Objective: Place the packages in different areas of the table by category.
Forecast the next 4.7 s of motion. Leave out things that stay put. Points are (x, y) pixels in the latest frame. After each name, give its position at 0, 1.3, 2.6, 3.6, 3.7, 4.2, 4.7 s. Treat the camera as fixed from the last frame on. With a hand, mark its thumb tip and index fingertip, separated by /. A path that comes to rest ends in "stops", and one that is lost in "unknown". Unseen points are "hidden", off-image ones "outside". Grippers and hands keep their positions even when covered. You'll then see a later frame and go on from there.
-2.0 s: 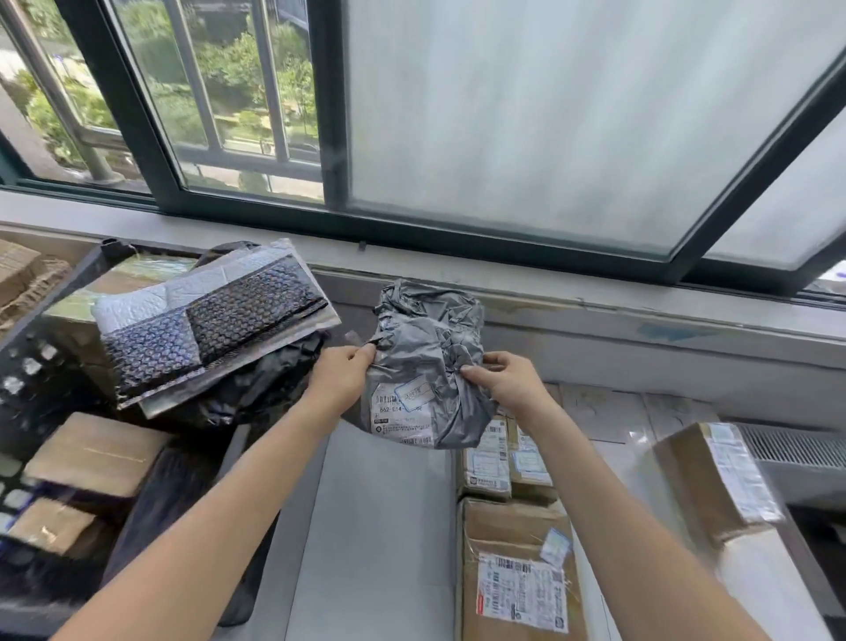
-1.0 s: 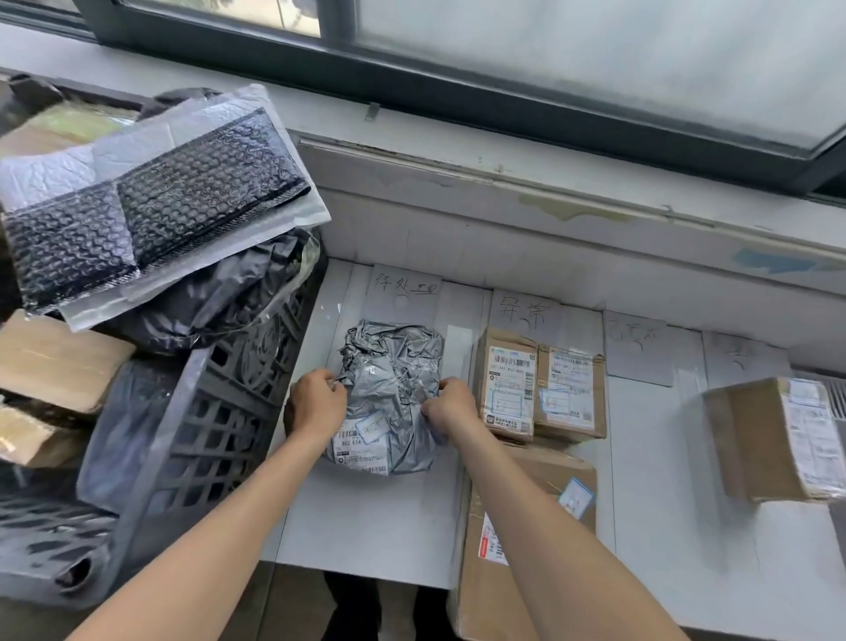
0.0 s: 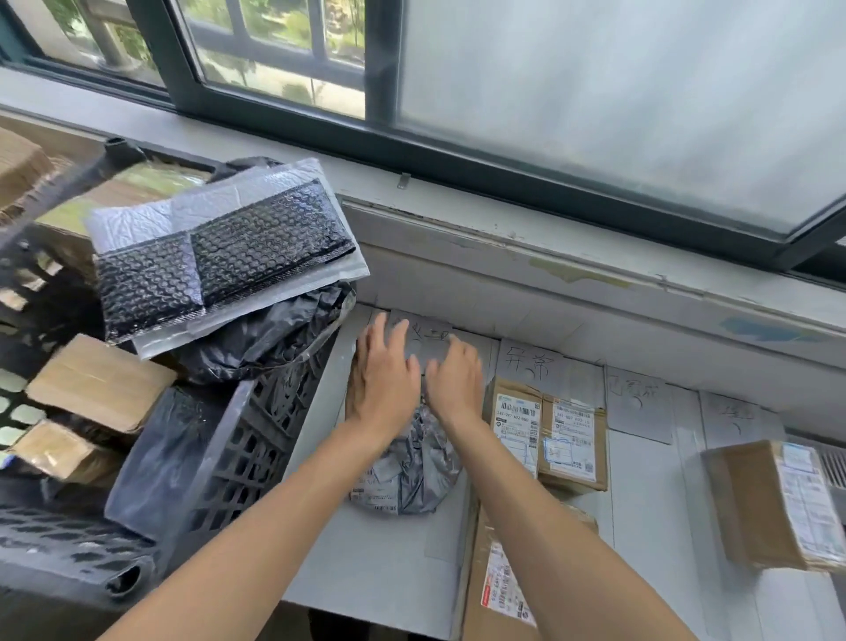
black bubble mailer: (222, 260) (211, 237) (432, 282) (392, 430) (392, 430) (378, 466) (378, 466)
white padded mailer: (245, 193) (245, 193) (245, 193) (245, 193) (245, 193) (245, 193) (246, 223)
left hand: (408, 352)/(400, 318) (222, 284)/(218, 239) (387, 281)/(384, 249) (359, 439)/(364, 430) (360, 442)/(365, 431) (421, 345)/(425, 320) (239, 284)/(212, 232)
right hand: (436, 358)/(453, 335) (297, 215)/(316, 184) (469, 278)/(487, 276) (409, 436)/(420, 425) (409, 436)/(419, 426) (437, 329)/(448, 319) (314, 217)/(342, 194)

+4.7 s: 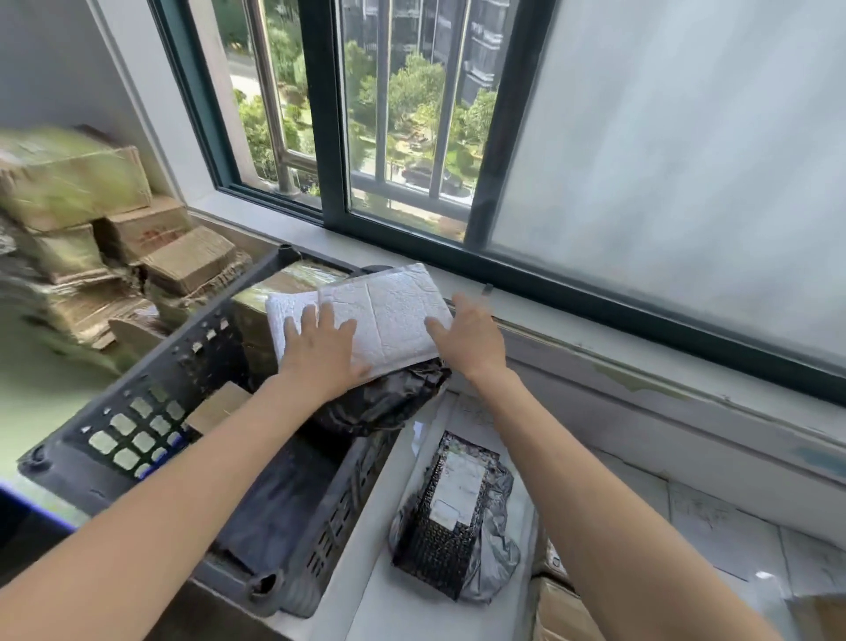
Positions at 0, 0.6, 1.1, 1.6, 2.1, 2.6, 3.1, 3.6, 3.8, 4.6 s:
white padded mailer: (386, 317) (406, 264) (469, 275) (537, 381) (478, 480) (468, 497) (483, 494) (468, 502) stops
white padded mailer with barcode label: (291, 317) (291, 317) (291, 317) (291, 317) (291, 317) (291, 317) (291, 317) (344, 327) (341, 331) (469, 286)
left hand: (367, 360)/(353, 319) (362, 293)/(368, 274) (429, 296)/(430, 285) (502, 391)/(488, 357) (443, 495)/(440, 462) (441, 504)/(435, 476) (477, 477)/(475, 444) (374, 363)/(370, 329) (339, 398)/(347, 344) (431, 323)/(428, 301)
right hand: (431, 317)/(451, 301) (462, 243)/(445, 260) (538, 296)/(541, 288) (584, 410)/(604, 399) (518, 506)/(533, 490) (494, 529)/(500, 494) (499, 478)/(516, 460) (445, 327)/(454, 309) (419, 326)/(430, 308) (529, 308)/(536, 311)

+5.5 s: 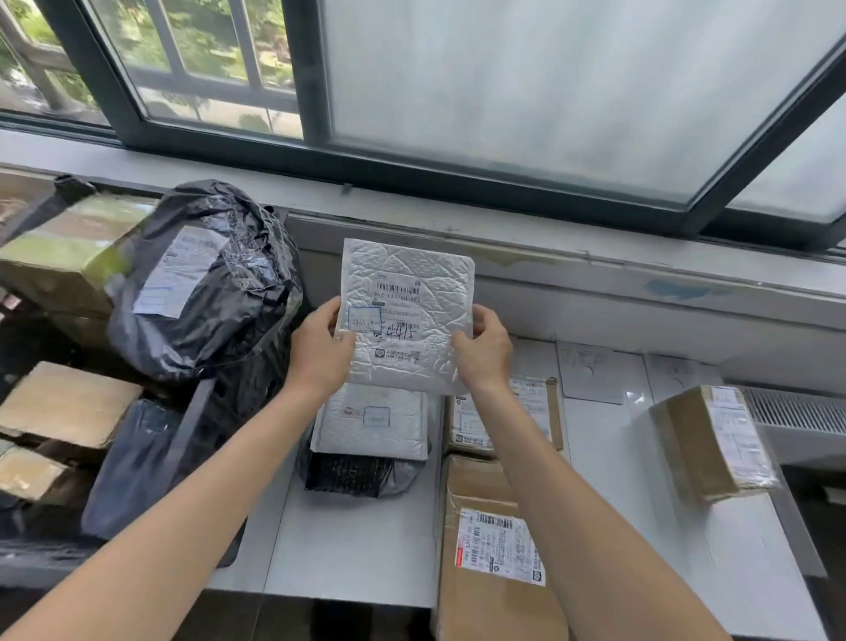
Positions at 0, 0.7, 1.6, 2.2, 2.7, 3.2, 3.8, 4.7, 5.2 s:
white padded mailer with barcode label: (406, 316) (376, 404) stops
large black plastic parcel: (205, 282) (205, 282) (175, 267) (193, 277) (172, 242) (206, 151) (527, 285) (731, 356) (581, 243)
left hand: (348, 331)/(358, 300) (331, 422)/(328, 397) (259, 262)/(233, 225) (170, 313)/(122, 311) (110, 283)/(127, 283) (192, 220)/(199, 206) (449, 270)/(474, 280) (672, 367)/(659, 351) (467, 245)/(476, 241)
right hand: (459, 329)/(469, 307) (404, 416)/(418, 402) (293, 245)/(311, 240) (245, 289)/(291, 289) (270, 283)/(273, 263) (343, 208)/(336, 212) (568, 337)/(553, 326) (800, 394)/(790, 370) (634, 289)/(642, 280)

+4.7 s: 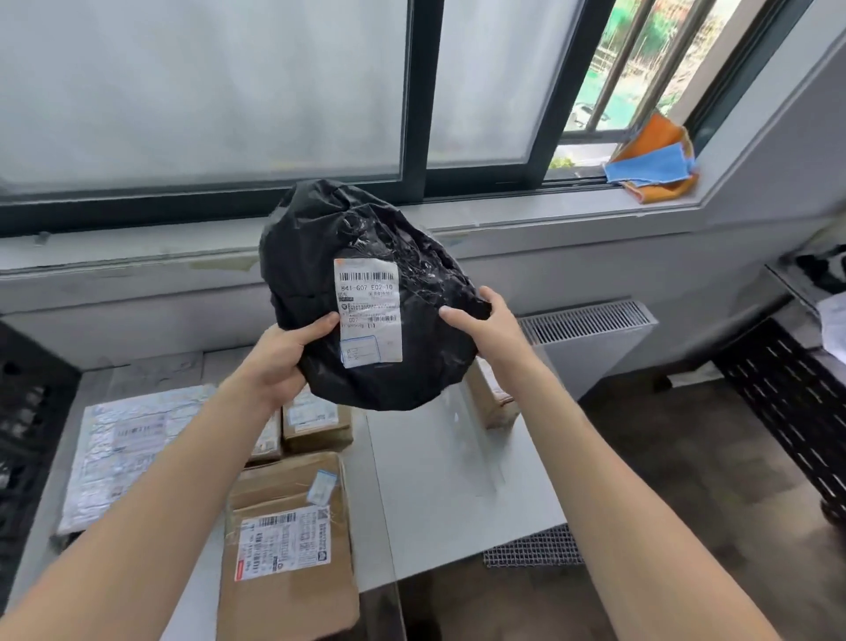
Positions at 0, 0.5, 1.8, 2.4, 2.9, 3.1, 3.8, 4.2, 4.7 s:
large black plastic parcel: (370, 296) (176, 234) (276, 381) (297, 412) (304, 421) (304, 431) (303, 425) (300, 426) (283, 417)
left hand: (338, 321)/(342, 310) (50, 264)/(66, 258) (182, 396)/(183, 383) (218, 425)/(218, 415) (237, 473)/(236, 475) (243, 479)/(242, 483) (219, 440)/(218, 438) (216, 439)/(217, 436) (156, 388)/(145, 380)
right hand: (440, 311)/(466, 293) (258, 262)/(270, 252) (329, 377)/(340, 372) (351, 406)/(362, 401) (361, 383)/(370, 375) (357, 389)/(373, 377) (363, 427)/(378, 420) (355, 430)/(379, 422) (305, 369)/(331, 340)

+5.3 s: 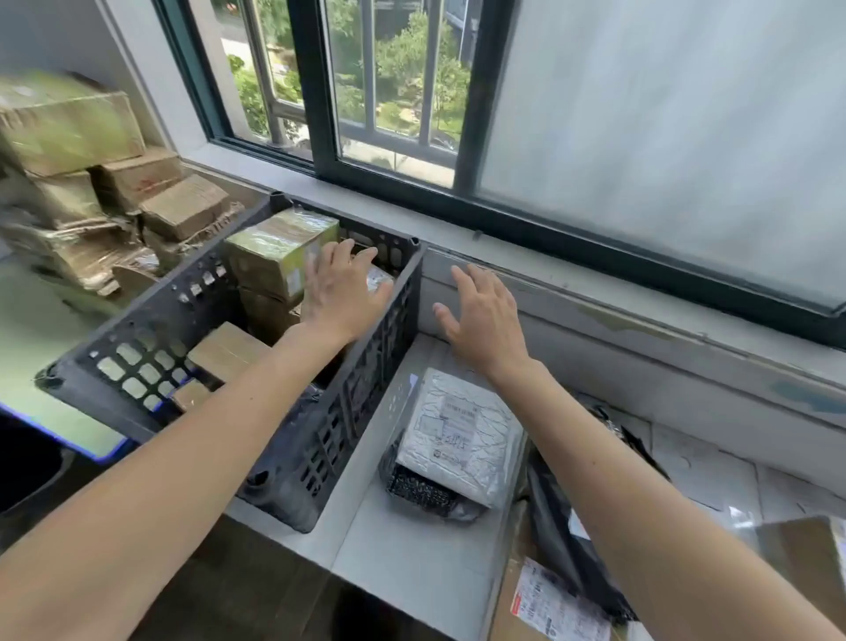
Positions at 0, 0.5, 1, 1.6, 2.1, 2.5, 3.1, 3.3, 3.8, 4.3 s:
yellow-taped box: (280, 251) (280, 251) (297, 255) (359, 208) (500, 269) (581, 350) (801, 461) outside outside outside
left hand: (388, 279)/(370, 249) (284, 269)/(257, 242) (293, 258)/(252, 232) (307, 230)/(325, 242) (483, 251)/(495, 269) (585, 332)/(588, 351) (783, 432)/(751, 419) (836, 458)/(815, 438) outside outside
right hand: (440, 303)/(458, 267) (302, 281)/(320, 251) (316, 279)/(334, 255) (377, 209)/(368, 221) (538, 273)/(533, 271) (636, 359)/(600, 355) outside/(834, 455) outside outside outside

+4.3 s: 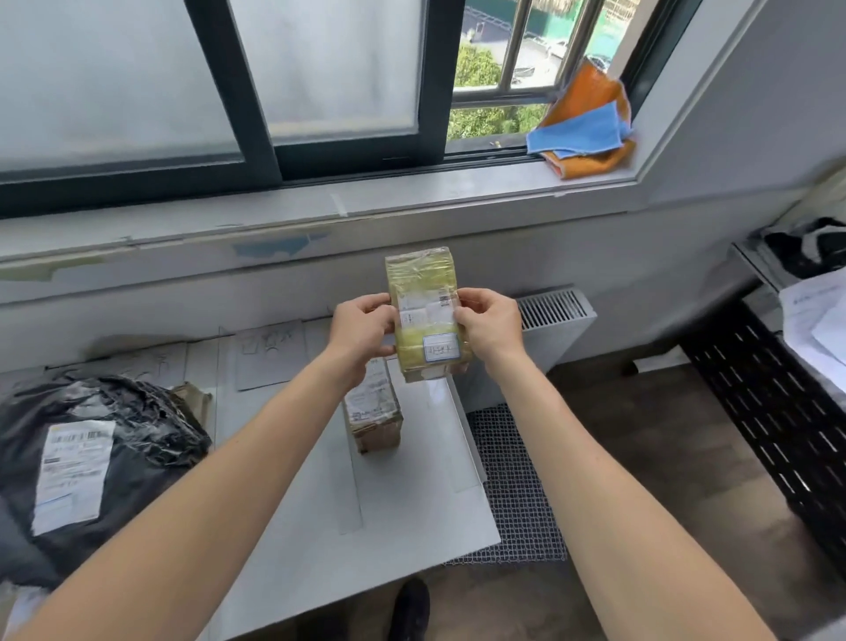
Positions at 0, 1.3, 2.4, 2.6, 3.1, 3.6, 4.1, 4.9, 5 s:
yellow-taped box: (427, 315) (419, 362) (398, 373) stops
left hand: (393, 317)/(406, 304) (439, 361)/(417, 363) outside outside outside outside outside outside outside
right hand: (458, 313)/(453, 300) (441, 368)/(438, 351) outside outside outside outside outside outside outside

